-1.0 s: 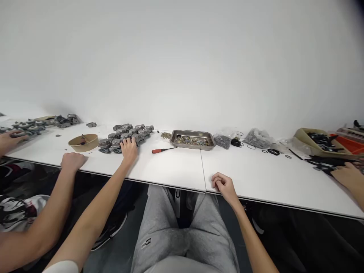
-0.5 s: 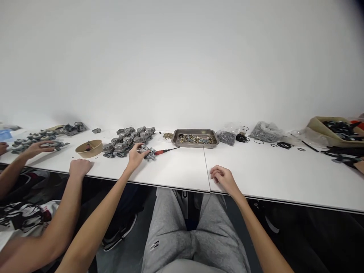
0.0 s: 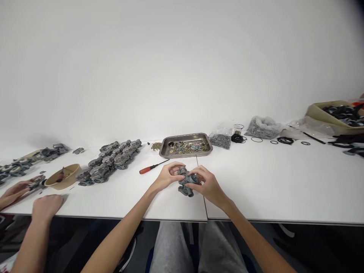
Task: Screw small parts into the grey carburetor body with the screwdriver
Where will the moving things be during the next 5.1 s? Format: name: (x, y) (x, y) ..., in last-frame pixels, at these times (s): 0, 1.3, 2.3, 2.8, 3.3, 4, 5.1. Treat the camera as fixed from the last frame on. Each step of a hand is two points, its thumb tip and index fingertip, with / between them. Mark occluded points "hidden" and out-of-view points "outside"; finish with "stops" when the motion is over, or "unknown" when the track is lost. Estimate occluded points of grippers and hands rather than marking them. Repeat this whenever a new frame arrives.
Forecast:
round brass disc: hidden hidden hidden hidden hidden (171, 141) (188, 166)
left hand: (185, 178)/(185, 166) (171, 161)/(176, 162) (165, 164)/(166, 165) (165, 163)/(168, 165) (165, 163)/(167, 165) (165, 163)/(167, 165) (155, 169)/(154, 166)
right hand: (187, 184)/(189, 177) (192, 153)/(192, 156) (170, 154)/(168, 153) (169, 147)/(168, 146) (170, 147)/(168, 144) (173, 143)/(169, 141) (185, 162)/(184, 163)

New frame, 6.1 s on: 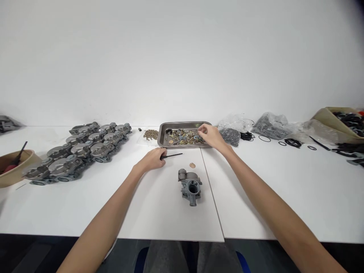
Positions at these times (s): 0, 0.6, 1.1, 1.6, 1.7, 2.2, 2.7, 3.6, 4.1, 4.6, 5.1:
thin brass shaft: hidden hidden hidden hidden hidden hidden hidden hidden hidden (181, 135) (168, 143)
left hand: (161, 161)/(162, 158) (161, 161)/(162, 158) (161, 161)/(162, 158) (161, 161)/(163, 158) (161, 161)/(162, 158) (161, 161)/(163, 158) (161, 161)/(162, 158) (161, 161)/(162, 158) (161, 161)/(162, 158) (165, 148)/(164, 146) (168, 146)/(165, 143)
right hand: (199, 133)/(198, 133) (193, 134)/(191, 134) (191, 137)/(188, 136) (198, 136)/(193, 135) (199, 134)/(194, 132) (193, 126)/(191, 135) (190, 131)/(186, 132) (180, 140)/(179, 144) (189, 142)/(185, 141) (184, 138)/(181, 134) (173, 144)/(169, 141)

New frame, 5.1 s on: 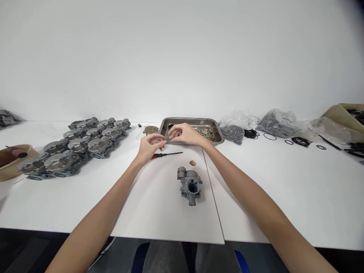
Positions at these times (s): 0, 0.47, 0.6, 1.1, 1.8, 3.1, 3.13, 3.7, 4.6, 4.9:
thin brass shaft: (167, 140) (165, 143) (165, 146) (165, 149) stops
right hand: (172, 140)/(169, 137) (183, 126)/(181, 126) (191, 125)/(188, 124) (206, 125)/(203, 124) (197, 134)/(193, 134) (216, 128)/(207, 127) (216, 128)/(207, 127) (205, 129)/(200, 125) (212, 127)/(204, 124) (200, 134)/(195, 133)

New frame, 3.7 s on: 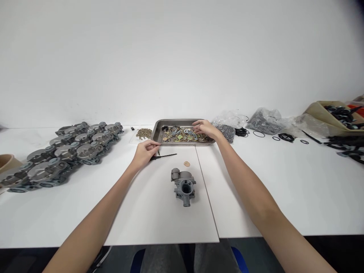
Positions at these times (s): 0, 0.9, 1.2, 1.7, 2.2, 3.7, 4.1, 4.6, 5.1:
right hand: (198, 129)/(192, 125) (204, 127)/(196, 125) (193, 134)/(188, 133) (194, 133)/(189, 132) (183, 137)/(179, 137) (190, 132)/(183, 131) (201, 126)/(194, 125) (194, 134)/(186, 133) (199, 130)/(193, 128)

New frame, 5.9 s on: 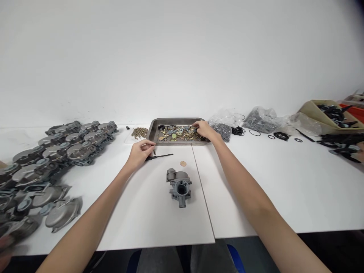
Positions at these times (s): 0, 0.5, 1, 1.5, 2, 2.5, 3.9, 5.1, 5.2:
thin brass shaft: (154, 152) (154, 152) (154, 152) (154, 152) (155, 152) (173, 147) (179, 156) (160, 187) (160, 189)
left hand: (156, 147)/(155, 146) (156, 147)/(155, 146) (156, 147)/(155, 146) (157, 146)/(155, 146) (156, 147)/(155, 146) (171, 142)/(170, 140) (181, 153)/(176, 150) (155, 188)/(149, 186) (155, 188)/(149, 187)
right hand: (200, 130)/(191, 126) (201, 132)/(192, 131) (206, 125)/(196, 122) (198, 126)/(197, 126) (192, 128)/(190, 124) (179, 158)/(177, 148) (179, 151)/(179, 146) (167, 167)/(166, 178) (168, 168)/(166, 178)

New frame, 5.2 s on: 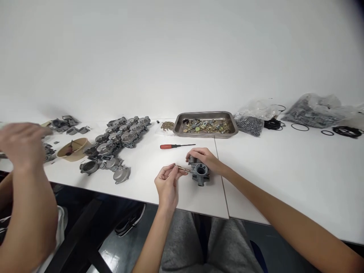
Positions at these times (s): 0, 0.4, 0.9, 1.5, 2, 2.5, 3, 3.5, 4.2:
round brass disc: (205, 153) (205, 153) (205, 153) (205, 153) (204, 153) (204, 153) (204, 153) (201, 156) (199, 169)
thin brass shaft: (184, 169) (186, 170) (186, 170) (189, 170) stops
left hand: (179, 166)/(175, 166) (183, 169)/(179, 169) (181, 170)/(182, 170) (186, 171)/(185, 168) (191, 170)/(189, 170) (175, 143)/(174, 139) (177, 146)/(174, 145) stops
right hand: (190, 152)/(188, 161) (190, 153)/(188, 161) (190, 151)/(188, 160) (201, 139)/(195, 148) (191, 148)/(188, 159) (205, 151)/(205, 150) (206, 155)/(205, 152) (201, 155)/(198, 154) (198, 169)/(195, 163)

